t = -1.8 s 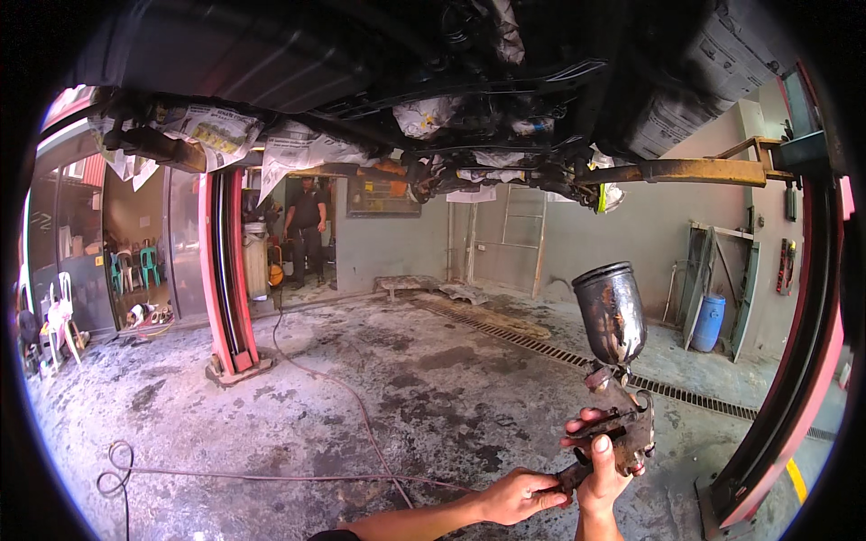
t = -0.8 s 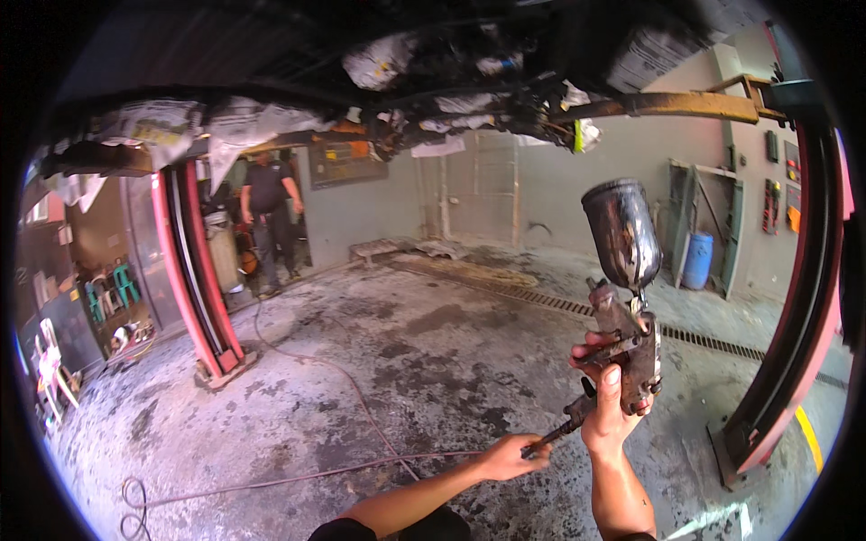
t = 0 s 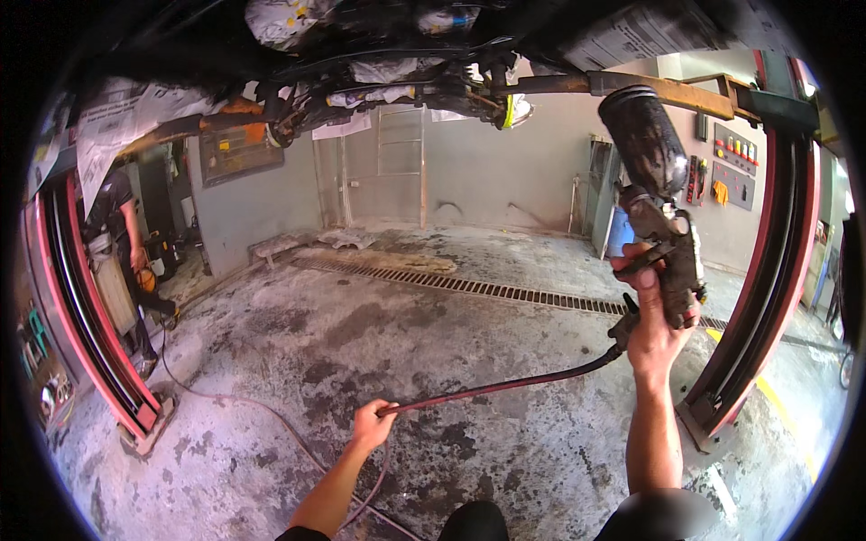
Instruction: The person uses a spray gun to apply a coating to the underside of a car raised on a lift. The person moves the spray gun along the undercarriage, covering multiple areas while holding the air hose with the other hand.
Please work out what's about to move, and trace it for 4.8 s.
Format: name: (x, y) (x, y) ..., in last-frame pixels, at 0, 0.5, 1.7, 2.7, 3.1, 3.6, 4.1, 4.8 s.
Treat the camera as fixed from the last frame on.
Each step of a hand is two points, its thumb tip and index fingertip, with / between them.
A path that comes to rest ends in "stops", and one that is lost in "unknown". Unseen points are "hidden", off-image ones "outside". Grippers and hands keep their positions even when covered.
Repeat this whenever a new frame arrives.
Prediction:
metal spray gun with black cup: (660, 227) (592, 191) (505, 227) (484, 222) (484, 233) (491, 267) (485, 270) (467, 270)
long red air hose: (419, 404) (393, 383) (362, 393) (343, 395) (371, 360) (452, 385) (443, 395) (440, 389)
left hand: (398, 407)/(393, 410) (376, 394)/(370, 394) (343, 412)/(338, 413) (330, 416)/(324, 418) (350, 395)/(321, 375) (511, 198)/(500, 197) (518, 212)/(505, 207) (507, 231)/(485, 207)
right hand: (644, 272)/(646, 241) (579, 219)/(578, 210) (494, 262)/(514, 233) (472, 253)/(492, 224) (468, 267)/(489, 235) (472, 314)/(497, 281) (471, 315)/(486, 282) (450, 310)/(457, 284)

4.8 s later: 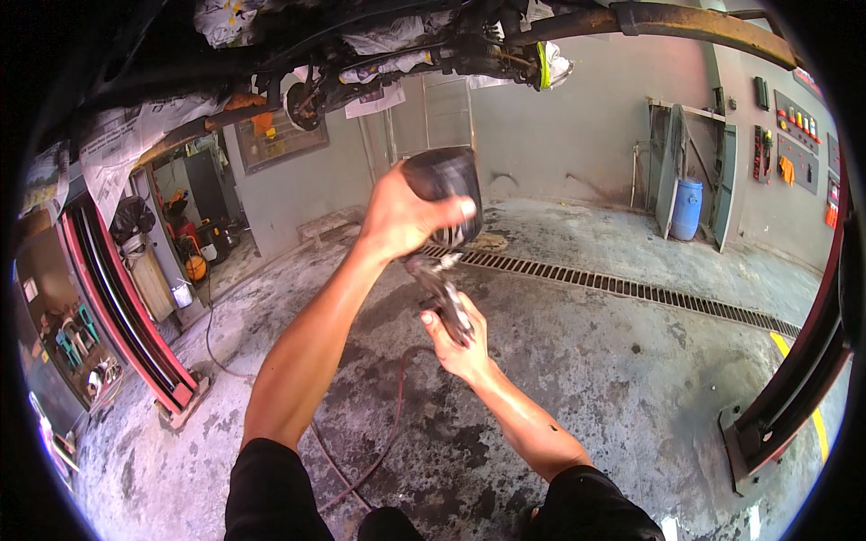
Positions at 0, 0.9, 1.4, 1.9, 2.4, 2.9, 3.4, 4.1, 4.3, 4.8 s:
metal spray gun with black cup: (436, 266) (544, 174) (600, 57) outside outside outside outside outside outside (406, 1)
long red air hose: (398, 413) (527, 335) (515, 348) (460, 350) (487, 390) (434, 339) (384, 314) (398, 309) (380, 316) (342, 324)
left hand: (477, 213)/(457, 179) (518, 116)/(494, 110) (430, 303)/(424, 299) (439, 389)/(455, 393) (462, 423)/(471, 420) (416, 363)/(418, 360) (367, 339)/(367, 334) (383, 333)/(384, 326) (367, 338)/(367, 331) (330, 350)/(328, 342)
right hand: (420, 316)/(436, 282) (541, 200)/(549, 196) (583, 71)/(589, 79) outside outside/(490, 4) outside/(484, 7) (418, 5)/(433, 14) outside outside/(483, 11) (386, 23)/(407, 34)

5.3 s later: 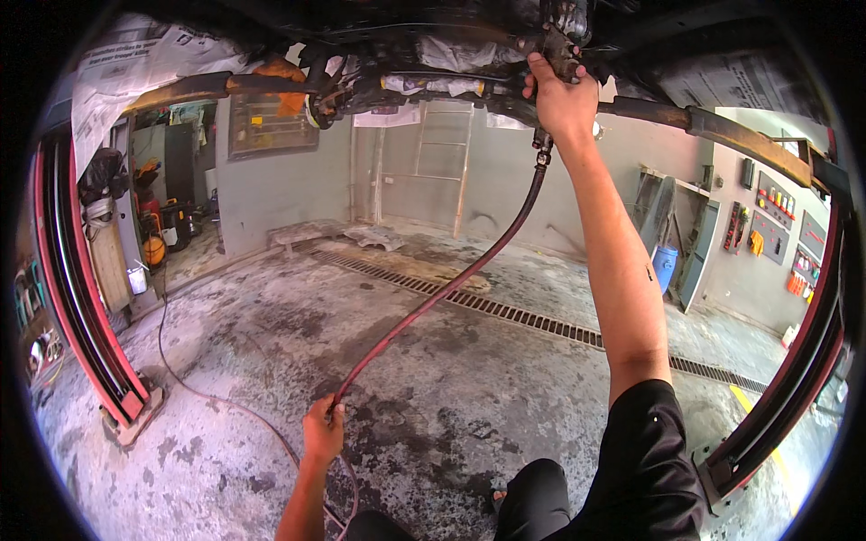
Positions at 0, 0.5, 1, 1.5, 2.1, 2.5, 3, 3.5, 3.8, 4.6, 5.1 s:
metal spray gun with black cup: (560, 49) (536, 62) (610, 94) (613, 101) (487, 67) (444, 85) (438, 210) (414, 277) (391, 277) (397, 267) (397, 260)
long red air hose: (355, 373) (332, 377) (372, 371) (374, 368) (295, 391) (275, 410) (284, 412) (362, 415) (397, 420) (425, 424) (418, 416)
left hand: (341, 407)/(335, 398) (319, 412)/(314, 403) (357, 399)/(350, 390) (359, 398)/(354, 388) (288, 428)/(283, 419) (268, 451)/(260, 442) (274, 478)/(259, 468) (281, 350)/(269, 330) (383, 236)/(361, 211) (428, 192)/(399, 176) (431, 188)/(404, 172)
right hand: (530, 55)/(530, 73) (510, 71)/(508, 83) (585, 103)/(584, 115) (587, 108)/(586, 122) (460, 77)/(464, 89) (419, 102)/(419, 113) (423, 231)/(418, 233) (405, 313)/(409, 285) (388, 324)/(394, 290) (387, 309)/(401, 273) (380, 315)/(392, 288)

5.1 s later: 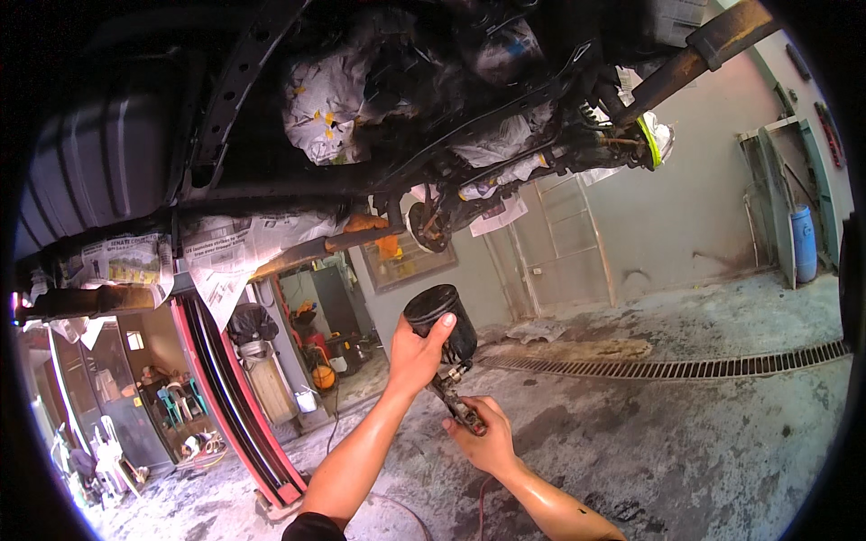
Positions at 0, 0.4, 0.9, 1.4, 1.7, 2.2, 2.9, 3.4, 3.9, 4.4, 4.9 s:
metal spray gun with black cup: (448, 379) (448, 378) (442, 378) (450, 375) (450, 371) (450, 360) (342, 68) hidden hidden hidden hidden
long red air hose: (482, 509) (491, 505) (514, 509) (441, 504) (435, 508) (519, 507) (404, 540) outside outside outside outside
left hand: (449, 314)/(437, 303) (450, 308)/(436, 303) (415, 296)/(427, 307) (420, 293)/(438, 310) (423, 286)/(443, 306) (416, 261)/(441, 291) (330, 255)/(374, 279) (367, 271)/(405, 291) (378, 291)/(411, 308) (378, 302)/(410, 319) (383, 305)/(412, 321)
right hand: (444, 425)/(459, 401) (444, 419)/(456, 399) (445, 421)/(457, 392) (453, 420)/(461, 392) (455, 418)/(462, 388) (453, 412)/(469, 370) (323, 158)/(348, 122) outside unknown

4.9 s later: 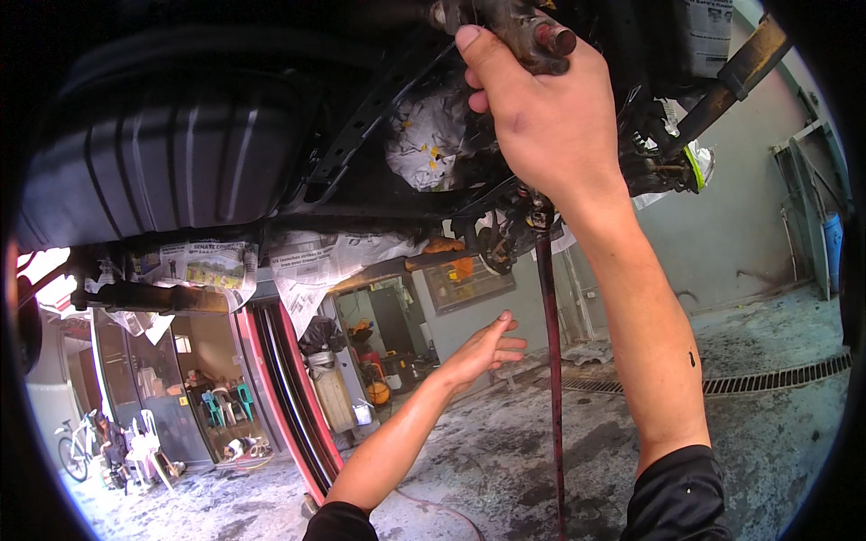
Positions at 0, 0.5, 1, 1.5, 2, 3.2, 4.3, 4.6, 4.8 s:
metal spray gun with black cup: (509, 19) (479, 24) (476, 19) (454, 27) (432, 20) (386, 80) (505, 21) (484, 36) (479, 33)
long red air hose: (558, 426) (553, 428) (529, 426) (544, 426) (548, 433) (495, 451) (516, 438) (518, 433) (524, 431)
left hand: (502, 309)/(513, 326) (496, 316)/(506, 332) (492, 317)/(501, 333) (493, 320)/(502, 334) (492, 322)/(505, 336) (463, 341)/(475, 354) (472, 330)/(478, 342) (459, 334)/(461, 346) (459, 333)/(459, 344)
right hand: (480, 20)/(471, 17) (460, 38)/(467, 40) (429, 42)/(437, 60) (424, 57)/(441, 54) (407, 54)/(428, 36) (371, 117)/(390, 89) (461, 29)/(450, 45) (441, 48)/(439, 64) (440, 50)/(444, 66)

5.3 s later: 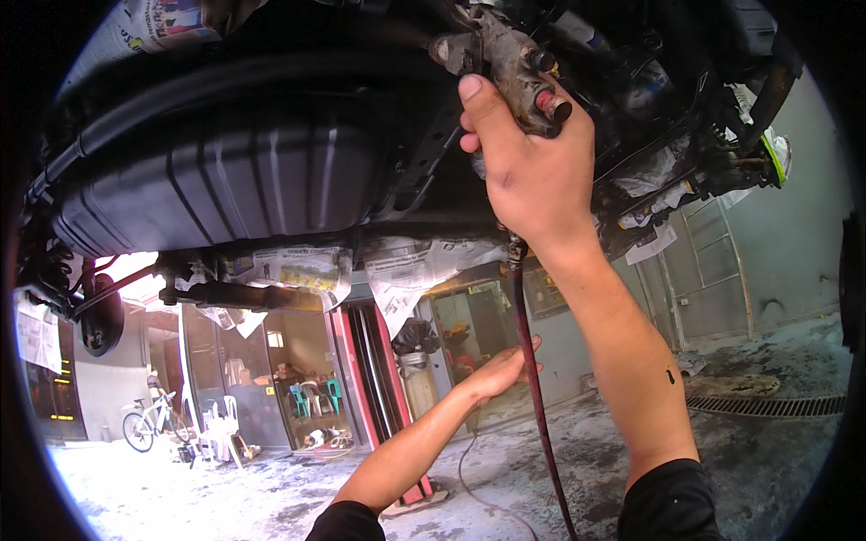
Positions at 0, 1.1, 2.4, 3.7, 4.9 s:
metal spray gun with black cup: (503, 60) (465, 76) (469, 62) (666, 382) (642, 364)
long red air hose: (545, 440) (526, 453) (509, 463) (664, 445) (661, 428)
left hand: (533, 336)/(534, 350) (525, 344)/(531, 349) (517, 360)/(519, 372) (626, 450)/(608, 442) (508, 520)/(510, 526)
right hand: (464, 82)/(468, 88) (434, 106)/(439, 93) (428, 74)/(427, 85) (666, 422)/(678, 388) (650, 392)/(638, 377)

